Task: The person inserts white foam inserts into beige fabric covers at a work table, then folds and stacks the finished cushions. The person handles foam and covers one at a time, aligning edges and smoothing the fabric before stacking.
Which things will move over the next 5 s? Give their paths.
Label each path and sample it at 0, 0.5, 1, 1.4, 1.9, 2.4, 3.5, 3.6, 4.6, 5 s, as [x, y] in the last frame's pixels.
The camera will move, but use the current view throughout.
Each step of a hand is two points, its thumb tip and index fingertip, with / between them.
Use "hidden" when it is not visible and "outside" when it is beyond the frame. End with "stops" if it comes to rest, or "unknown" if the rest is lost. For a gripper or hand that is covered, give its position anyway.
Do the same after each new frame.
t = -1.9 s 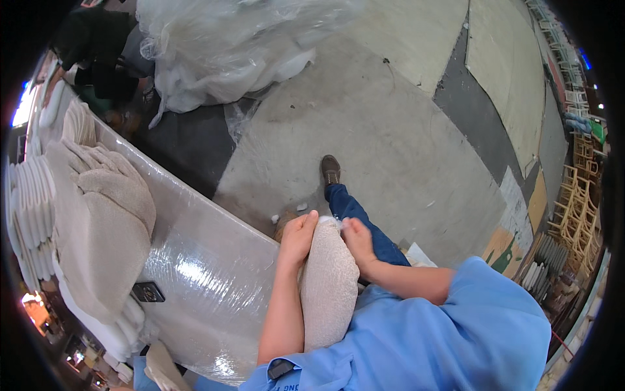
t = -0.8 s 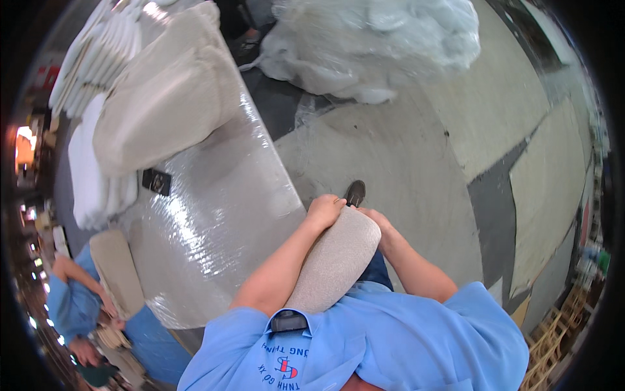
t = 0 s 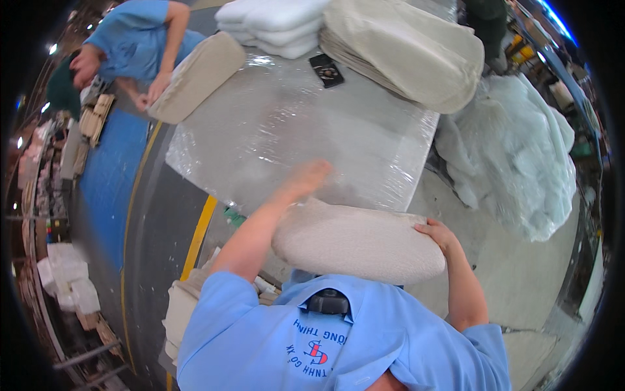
beige cushion cover with white foam insert: [358, 241] [357, 210] [345, 208] [359, 229] [364, 234] [370, 237] [370, 255] [368, 255] [377, 243] [391, 243]
left hand: [323, 170]/[322, 172] [330, 197]/[336, 190] [332, 182]/[334, 177] [361, 216]/[363, 210] [396, 213]/[390, 216] [405, 221]/[392, 210] [417, 237]/[403, 237] [416, 236]/[401, 237] [405, 223]/[396, 221] [429, 228]/[426, 230]
right hand: [412, 226]/[416, 221] [416, 230]/[415, 217] [397, 240]/[414, 217] [401, 236]/[401, 231] [400, 241]/[398, 230] [406, 241]/[402, 233] [402, 257]/[396, 244] [399, 255]/[393, 244] [420, 242]/[408, 240] [415, 256]/[409, 250]

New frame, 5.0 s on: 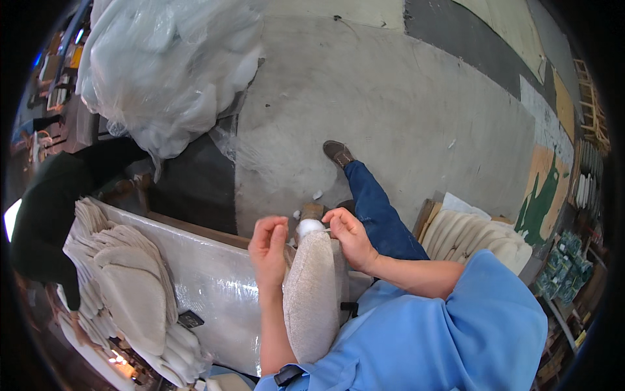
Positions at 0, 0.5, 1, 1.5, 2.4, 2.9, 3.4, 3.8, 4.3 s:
beige cushion cover with white foam insert: [312, 295] [314, 299] [312, 301] [320, 291] [332, 290] [351, 279] [339, 289] [322, 293] [336, 292]
left hand: [282, 226]/[287, 223] [321, 221]/[309, 224] [323, 223]/[314, 227] [310, 218]/[309, 222] [310, 220]/[308, 229] [317, 219]/[317, 228] [308, 229]/[309, 240] [307, 225]/[308, 237] [293, 228]/[306, 223]
right hand: [331, 217]/[324, 222] [318, 218]/[317, 222] [330, 213]/[322, 218] [320, 203]/[317, 216] [321, 202]/[317, 218] [311, 206]/[319, 214] [303, 209]/[309, 220] [309, 223]/[295, 235] [302, 200]/[302, 227]

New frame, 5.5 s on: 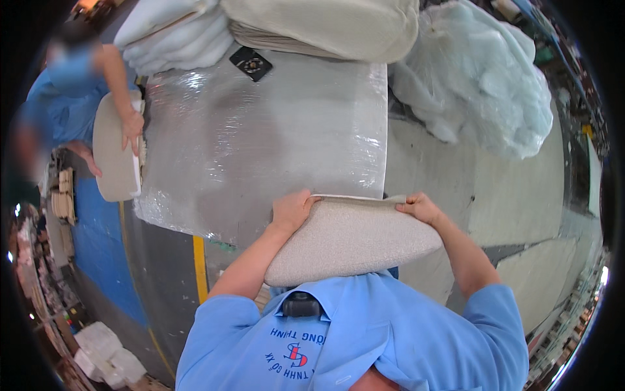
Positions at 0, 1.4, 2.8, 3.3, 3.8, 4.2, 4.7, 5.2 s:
beige cushion cover with white foam insert: [352, 239] [351, 201] [371, 177] [367, 176] stops
left hand: [317, 198]/[307, 201] [327, 118]/[346, 93] [365, 100]/[372, 105] [365, 99]/[373, 103] [371, 101]/[378, 106] [375, 102]/[381, 108] [372, 101]/[378, 107] [368, 102]/[375, 108]
right hand: [394, 207]/[398, 213] [365, 247]/[373, 230] [376, 86]/[369, 82] [371, 84]/[373, 83] [377, 84]/[378, 84] [379, 83]/[378, 81] [378, 83]/[375, 78] [375, 85]/[374, 83]

